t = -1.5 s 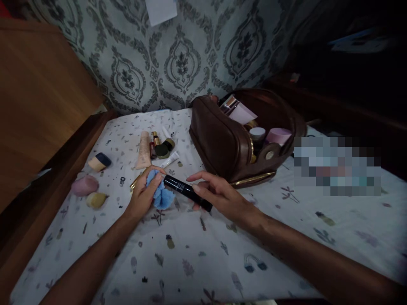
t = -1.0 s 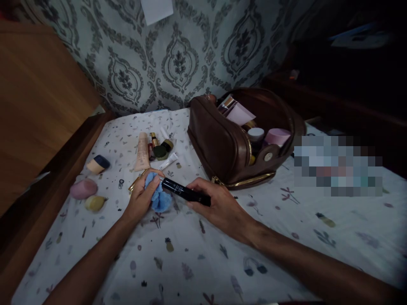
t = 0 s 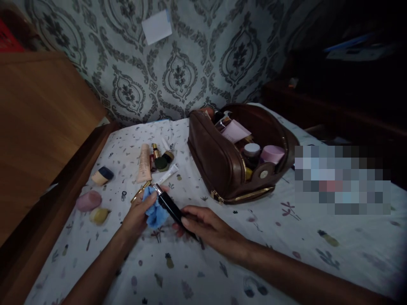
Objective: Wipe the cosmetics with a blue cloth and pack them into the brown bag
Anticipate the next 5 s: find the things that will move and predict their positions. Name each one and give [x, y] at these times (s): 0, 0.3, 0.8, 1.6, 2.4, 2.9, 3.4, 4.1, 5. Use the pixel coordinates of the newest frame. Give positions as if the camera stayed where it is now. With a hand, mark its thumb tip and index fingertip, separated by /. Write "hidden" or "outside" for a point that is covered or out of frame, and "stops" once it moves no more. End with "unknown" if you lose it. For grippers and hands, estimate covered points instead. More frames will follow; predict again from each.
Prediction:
blue cloth: [154, 211] [166, 213] [205, 224] [228, 181] [229, 187] [235, 187] [179, 170] [159, 147] [169, 176]
black cosmetic bottle with silver top: [173, 210] [179, 212] [220, 231] [333, 114] hidden hidden [222, 125] stops
foundation bottle with gold cap: [156, 152] [156, 152] [156, 152] [156, 152] [156, 152] [156, 152] [156, 152] hidden [180, 177]
left hand: [159, 193]/[166, 191] [173, 197]/[178, 200] [233, 236]/[227, 233] [218, 178]/[245, 158] [222, 183]/[240, 160] [223, 184]/[245, 157] [181, 170]/[181, 152] [160, 148]/[154, 147] [177, 165]/[171, 162]
right hand: [177, 218]/[174, 223] [183, 219]/[189, 231] [229, 206]/[221, 210] outside [228, 130]/[231, 130] unknown

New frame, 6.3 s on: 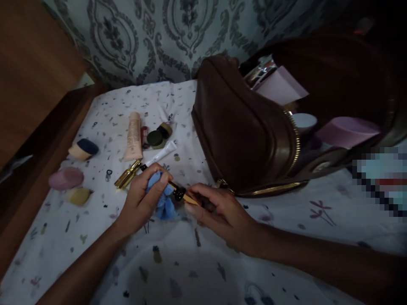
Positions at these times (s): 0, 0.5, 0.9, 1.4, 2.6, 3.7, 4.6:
blue cloth: [162, 195] [155, 199] [162, 198] [170, 206] [231, 238] [256, 152] [246, 160]
foundation bottle with gold cap: [180, 193] [178, 199] [178, 202] [194, 201] [343, 259] [253, 115] hidden
left hand: [169, 172]/[171, 183] [167, 173]/[164, 189] [165, 174]/[179, 179] [183, 204]/[190, 194] [253, 227]/[280, 220] [256, 195]/[318, 146] [234, 179]/[311, 148]
right hand: [185, 204]/[188, 208] [183, 208]/[177, 205] [179, 220]/[179, 203] [184, 220]/[187, 202] unknown

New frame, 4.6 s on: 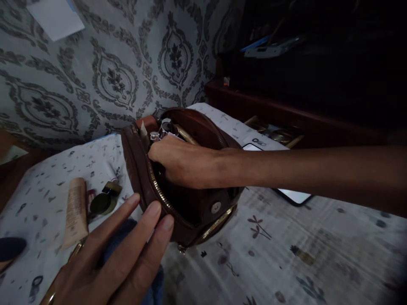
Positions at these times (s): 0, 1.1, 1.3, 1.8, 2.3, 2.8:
blue cloth: [130, 254] [57, 225] [64, 227] [48, 235] [89, 189] hidden
peach cosmetic tube: [76, 212] [76, 212] [72, 207] [50, 218] [56, 223] [62, 228]
left hand: [138, 269]/[170, 227] [62, 226]/[66, 214] [75, 219]/[64, 213] [55, 233]/[47, 219] [81, 194]/[95, 177] [89, 184]/[99, 176]
right hand: [169, 170]/[156, 177] [153, 304]/outside outside [126, 297]/outside [132, 293]/outside [135, 291]/outside

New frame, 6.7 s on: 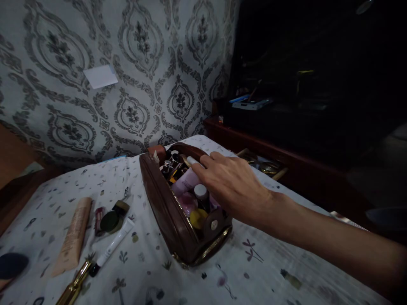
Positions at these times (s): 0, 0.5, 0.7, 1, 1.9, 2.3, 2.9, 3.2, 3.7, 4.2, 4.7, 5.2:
blue cloth: hidden hidden hidden [113, 272] hidden hidden outside outside outside [123, 301] [114, 271] [115, 271]
white tube with black cap: [113, 245] [113, 245] [113, 245] [113, 245] outside outside outside [177, 301] [186, 303] outside [154, 274] [155, 271]
right hand: [214, 183]/[202, 179] [209, 183]/[208, 201] [204, 289]/outside outside outside/[160, 291] outside outside outside/[167, 296] outside outside [148, 303]/[160, 294] [158, 295]/[162, 293]

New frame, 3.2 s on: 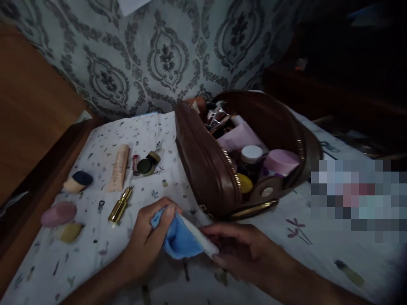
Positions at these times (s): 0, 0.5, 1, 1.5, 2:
blue cloth: [177, 236] [191, 246] [157, 224] [150, 202] [150, 203]
white tube with black cap: [199, 238] [210, 243] [191, 241] [182, 214] [183, 212]
left hand: [170, 203]/[178, 212] [185, 239]/[201, 231] [165, 216]/[162, 211] [158, 192]/[151, 198] [159, 192]/[154, 198]
right hand: [208, 255]/[193, 233] [194, 250]/[196, 242] [176, 253]/[178, 237] [178, 233]/[188, 230] [186, 230]/[190, 230]

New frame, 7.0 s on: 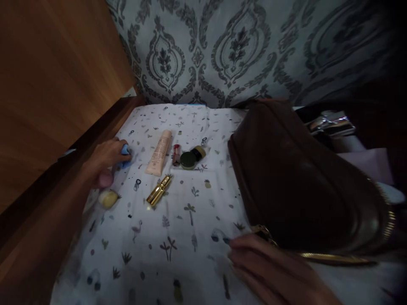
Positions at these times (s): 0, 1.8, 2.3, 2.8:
blue cloth: [125, 155] [197, 299] hidden hidden
navy and beige makeup puffs: hidden [223, 289] [219, 273] [216, 260]
left hand: [130, 155]/[127, 149] [204, 270]/[225, 248] unknown
right hand: [235, 265]/[224, 266] outside/[210, 261] unknown

